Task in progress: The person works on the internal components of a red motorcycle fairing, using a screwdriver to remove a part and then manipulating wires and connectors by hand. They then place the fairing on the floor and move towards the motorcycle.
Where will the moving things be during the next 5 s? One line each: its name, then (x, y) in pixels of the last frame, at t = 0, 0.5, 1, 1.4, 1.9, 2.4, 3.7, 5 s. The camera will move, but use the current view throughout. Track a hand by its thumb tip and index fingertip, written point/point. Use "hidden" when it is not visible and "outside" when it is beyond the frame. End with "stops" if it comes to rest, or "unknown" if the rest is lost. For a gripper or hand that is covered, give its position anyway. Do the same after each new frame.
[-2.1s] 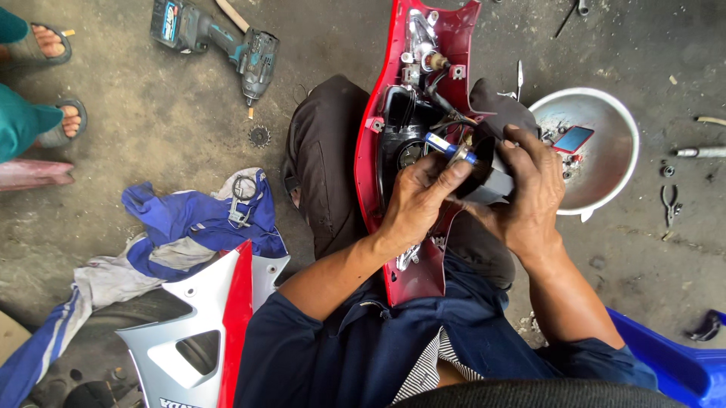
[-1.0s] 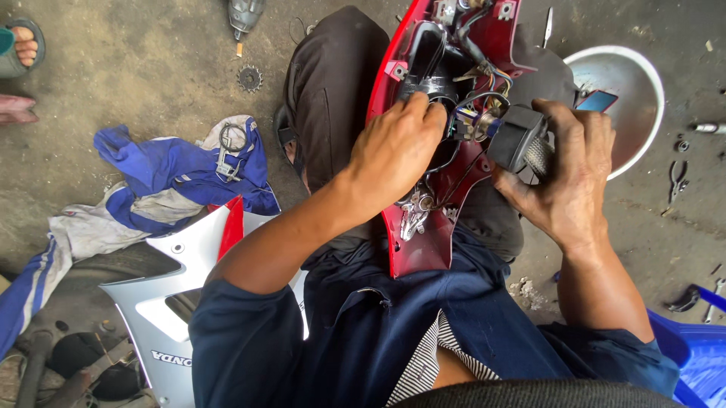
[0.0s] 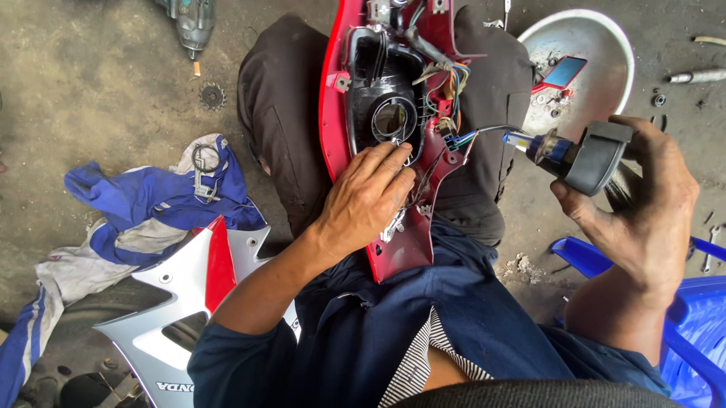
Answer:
red motorcycle headlight fairing: (394, 118) (392, 117) (395, 118) (392, 117) (391, 116) (389, 116) (401, 109) (373, 114)
LED headlight bulb with black base: (588, 159) (530, 148) (542, 144) (561, 112) (437, 122) (413, 119) (387, 113) (391, 121)
left hand: (405, 176)/(409, 173) (443, 169)/(427, 130) (438, 165)/(430, 144) (435, 168)/(424, 153) (424, 195)/(421, 167) (412, 194)/(417, 176) (418, 198)/(424, 175) (397, 205)/(399, 184)
right hand: (559, 184)/(617, 124) (509, 182)/(551, 113) (549, 187)/(535, 92) (551, 161)/(579, 55) (424, 156)/(457, 87) (394, 150)/(427, 86) (375, 154)/(405, 82) (374, 145)/(404, 90)

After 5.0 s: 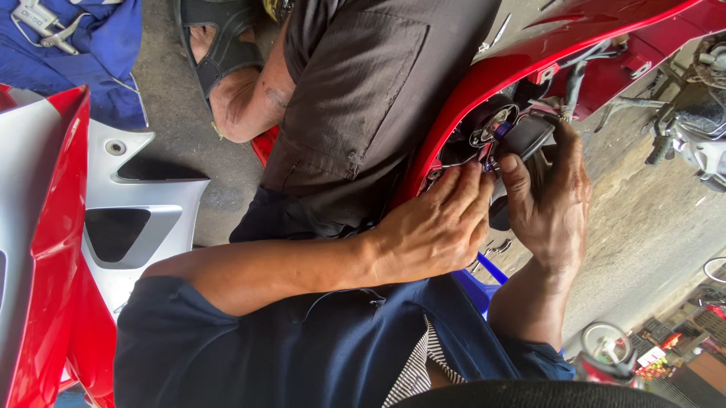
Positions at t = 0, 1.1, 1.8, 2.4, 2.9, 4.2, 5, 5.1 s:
LED headlight bulb with black base: (524, 138) (532, 140) (525, 139) (528, 142) (525, 139) (512, 151) (516, 143) (514, 141)
left hand: (477, 221)/(484, 199) (495, 133)/(492, 119) (483, 148)/(485, 118) (478, 147)/(482, 114) (486, 136)/(482, 121) (494, 117)/(487, 123) (479, 107)/(486, 101) (479, 106)/(482, 104)
right hand: (498, 154)/(546, 114) (499, 162)/(569, 99) (512, 158)/(534, 109) (527, 166)/(538, 117) (510, 160)/(538, 107) (483, 168)/(523, 129) (485, 166)/(540, 107) (492, 158)/(533, 103)

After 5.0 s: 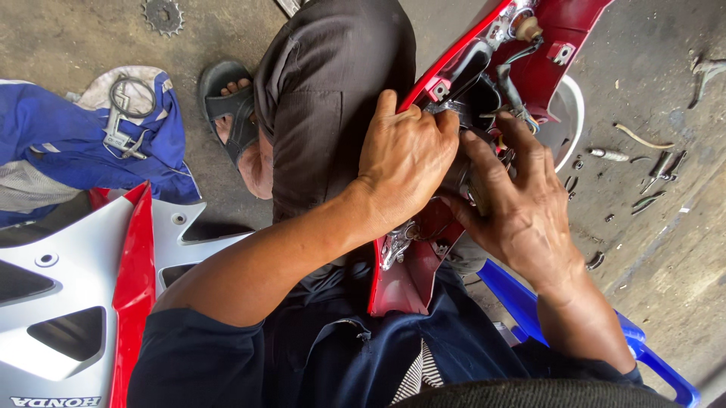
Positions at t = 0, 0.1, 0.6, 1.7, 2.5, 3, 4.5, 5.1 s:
red motorcycle headlight fairing: (459, 142) (460, 141) (458, 140) (456, 138) (447, 112) (477, 113) (467, 130) (456, 134)
LED headlight bulb with black base: (462, 172) (460, 171) (463, 171) (466, 158) (472, 178) hidden (454, 161) (445, 166)
left hand: (436, 140)/(440, 134) (435, 139)/(437, 137) (436, 139)/(435, 142) (437, 147)/(435, 155) (440, 154)/(439, 141) (485, 83)/(607, 19) (468, 111)/(460, 101) (460, 110)/(456, 101)
right hand: (441, 198)/(472, 135) (448, 189)/(463, 134) (449, 189)/(448, 136) (442, 176)/(475, 127) (438, 185)/(483, 134) (440, 191)/(488, 154) (436, 169)/(471, 140) (426, 179)/(471, 144)

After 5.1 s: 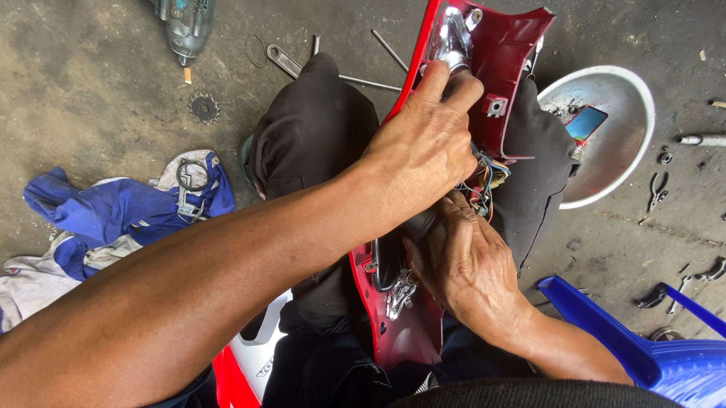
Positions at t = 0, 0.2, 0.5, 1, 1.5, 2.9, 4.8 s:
red motorcycle headlight fairing: (437, 187) (437, 186) (439, 184) (432, 184) (437, 183) (441, 173) (432, 224)
LED headlight bulb with black base: (424, 224) (425, 223) (427, 219) (426, 221) (427, 229) (437, 233) (459, 202)
left hand: (440, 161)/(439, 149) (441, 162)/(436, 149) (448, 152)/(444, 141) (453, 151)/(448, 153) (455, 170)/(454, 156) (450, 177)/(451, 161) (434, 200)/(415, 204)

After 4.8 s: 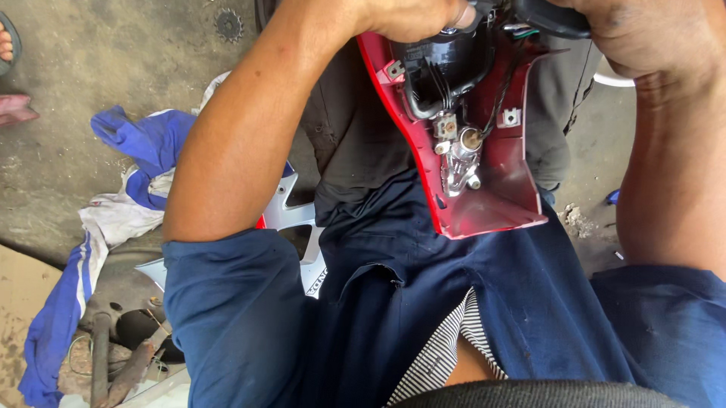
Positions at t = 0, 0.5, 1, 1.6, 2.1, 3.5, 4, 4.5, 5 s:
red motorcycle headlight fairing: (454, 51) (449, 53) (443, 56) (456, 21) (440, 12) outside outside outside outside
LED headlight bulb with black base: (482, 11) (473, 0) outside outside (461, 3) outside (446, 7) (446, 2) (439, 6)

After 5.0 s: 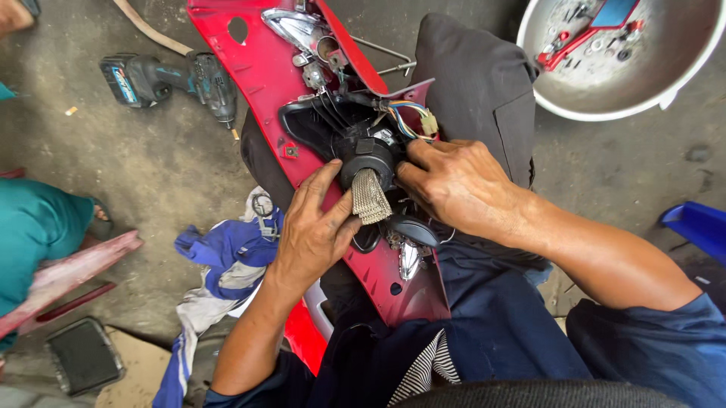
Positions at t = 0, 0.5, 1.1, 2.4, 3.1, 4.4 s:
red motorcycle headlight fairing: (352, 153) (344, 152) (350, 162) (338, 188) (351, 169) (359, 171)
left hand: (361, 212)/(356, 188) (350, 201)/(353, 186) (352, 186)/(355, 151) (287, 175)/(258, 152) (317, 143)/(287, 124) (323, 134)/(271, 108)
right hand: (402, 180)/(410, 178) (404, 176)/(412, 173) (391, 171)/(365, 145) (371, 201)/(350, 159) (380, 189)/(359, 148) (422, 176)/(371, 141)

